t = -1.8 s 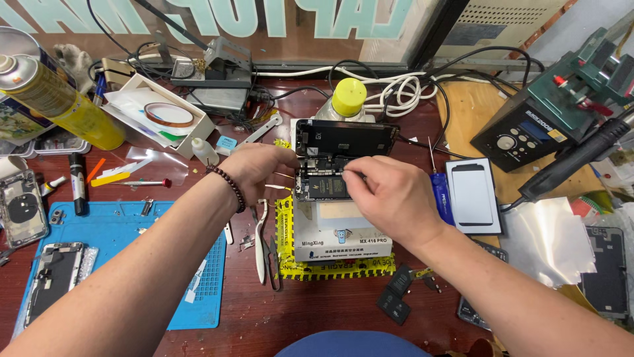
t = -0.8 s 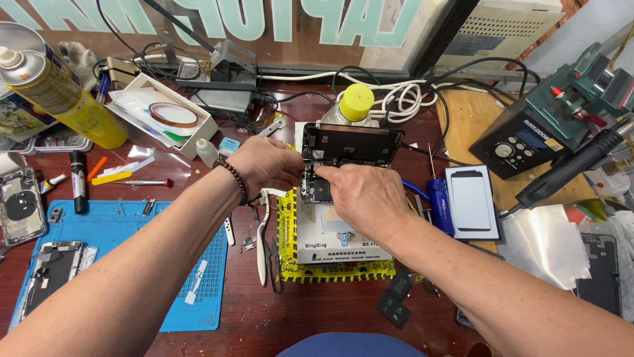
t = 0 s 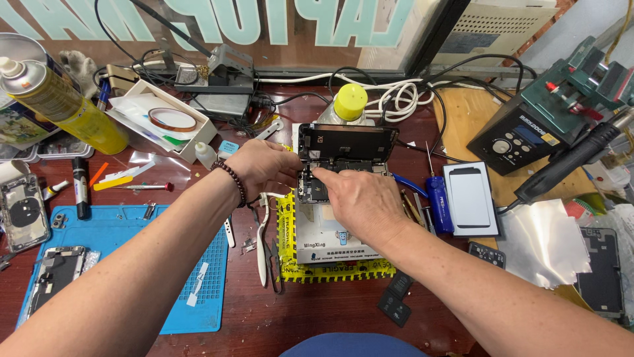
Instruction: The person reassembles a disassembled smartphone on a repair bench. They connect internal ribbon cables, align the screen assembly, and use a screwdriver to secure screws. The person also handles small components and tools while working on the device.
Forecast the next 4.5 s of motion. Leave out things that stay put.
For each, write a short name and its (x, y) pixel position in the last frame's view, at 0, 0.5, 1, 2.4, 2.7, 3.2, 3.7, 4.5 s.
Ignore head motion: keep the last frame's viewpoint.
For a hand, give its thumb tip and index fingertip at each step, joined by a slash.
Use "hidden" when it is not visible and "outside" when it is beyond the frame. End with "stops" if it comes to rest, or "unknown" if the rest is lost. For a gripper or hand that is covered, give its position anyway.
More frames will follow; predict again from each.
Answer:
left hand: (300, 161)/(300, 166) (300, 158)/(301, 166) (290, 160)/(299, 163) (299, 160)/(301, 165) (302, 161)/(302, 166) (292, 161)/(299, 164) (279, 196)/(285, 194) (291, 227)/(297, 219)

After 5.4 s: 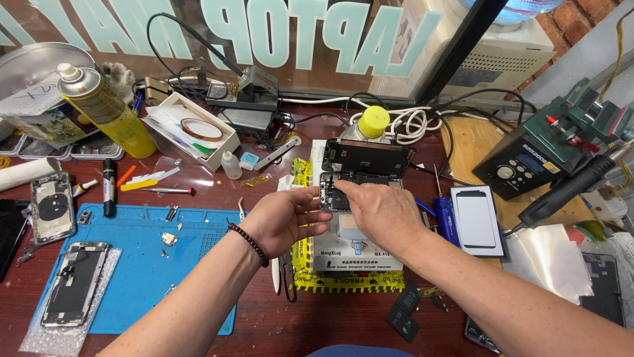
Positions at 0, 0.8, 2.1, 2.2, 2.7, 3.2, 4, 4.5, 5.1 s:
left hand: (308, 194)/(321, 192) (315, 195)/(323, 195) (312, 189)/(320, 192) (311, 184)/(321, 187) (316, 144)/(322, 159) (333, 136)/(339, 152) (334, 144)/(342, 159) stops
right hand: (351, 199)/(340, 185) (352, 200)/(342, 187) (400, 178)/(397, 170) (425, 169)/(422, 163) (418, 179)/(417, 172) (387, 201)/(382, 188) (372, 200)/(364, 187) (415, 191)/(414, 189) (411, 164)/(412, 162)

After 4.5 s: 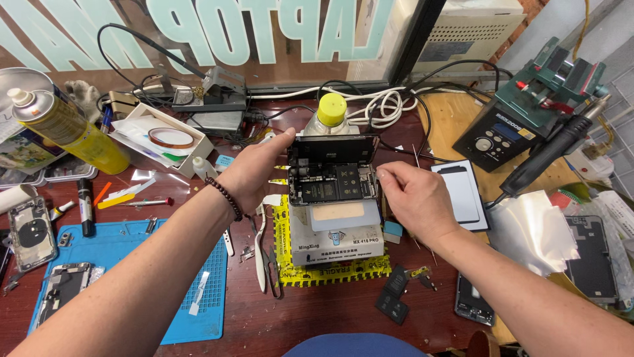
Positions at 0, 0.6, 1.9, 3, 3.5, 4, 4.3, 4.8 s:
black smartphone with hinged-open screen: (332, 176) (332, 175) (333, 182) (336, 179) (300, 157) (284, 161) (300, 164) (297, 168)
left hand: (291, 132)/(305, 150) (291, 134)/(305, 151) (290, 161)/(299, 155) (303, 177)/(299, 178) (250, 137)/(306, 124) (243, 137)/(299, 137) (263, 137)/(320, 141) (261, 142)/(320, 146)
right hand: (380, 174)/(380, 171) (375, 147)/(377, 144) (373, 164)/(372, 154) (366, 206)/(354, 154) (298, 197)/(333, 153) (315, 156)/(312, 127) (327, 161)/(318, 132) (324, 164)/(315, 135)

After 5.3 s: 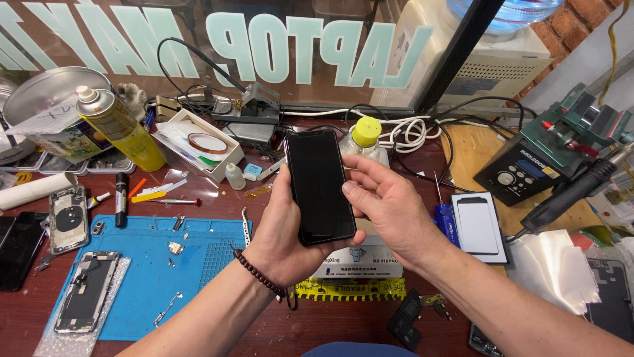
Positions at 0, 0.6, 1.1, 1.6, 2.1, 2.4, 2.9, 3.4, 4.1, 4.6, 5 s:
black smartphone with hinged-open screen: (320, 186) (323, 186) (332, 197) (339, 210) (340, 206) (340, 203) (339, 199) (335, 199) (334, 199) (331, 192) (329, 196)
left hand: (289, 157)/(345, 169) (292, 157)/(348, 170) (307, 170)/(356, 180) (311, 184)/(362, 194) (313, 179)/(363, 189) (311, 178)/(361, 187) (313, 173)/(364, 182) (308, 174)/(358, 182) (307, 173)/(358, 182) stops
right hand: (347, 187)/(337, 160) (351, 187)/(339, 162) (357, 197)/(344, 171) (364, 211)/(354, 186) (366, 209)/(356, 181) (366, 205)/(354, 178) (366, 201)/(354, 175) (362, 200)/(351, 174) (359, 200)/(350, 174) (358, 192)/(346, 165) (357, 197)/(345, 170)

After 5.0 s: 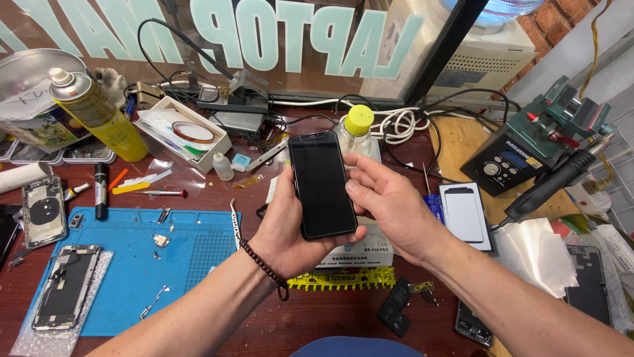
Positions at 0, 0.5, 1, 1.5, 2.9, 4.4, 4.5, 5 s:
black smartphone with hinged-open screen: (322, 185) (319, 186) (327, 171) (316, 178) (316, 189) (313, 197) stops
left hand: (298, 157)/(350, 170) (293, 157)/(344, 168) (298, 150)/(353, 159) (285, 155)/(337, 161) (317, 182)/(319, 178) stops
right hand: (350, 186)/(337, 159) (345, 187)/(329, 159) (318, 203)/(340, 141) (333, 198)/(331, 147) (334, 199)/(332, 160) (328, 204)/(326, 168) stops

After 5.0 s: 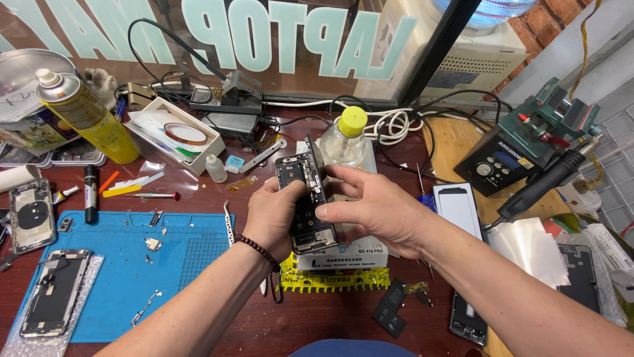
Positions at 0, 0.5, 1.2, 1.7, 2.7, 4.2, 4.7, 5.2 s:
left hand: (306, 185)/(308, 181) (305, 184)/(310, 182) (303, 178)/(307, 178) (303, 171)/(304, 175) (301, 169)/(302, 172) (301, 172)/(302, 174) (303, 173)/(304, 176) (300, 178)/(305, 179)
right hand: (324, 211)/(321, 170) (327, 216)/(311, 176) (326, 218)/(313, 177) (323, 220)/(314, 175) (317, 220)/(315, 175) (317, 220)/(309, 177) stops

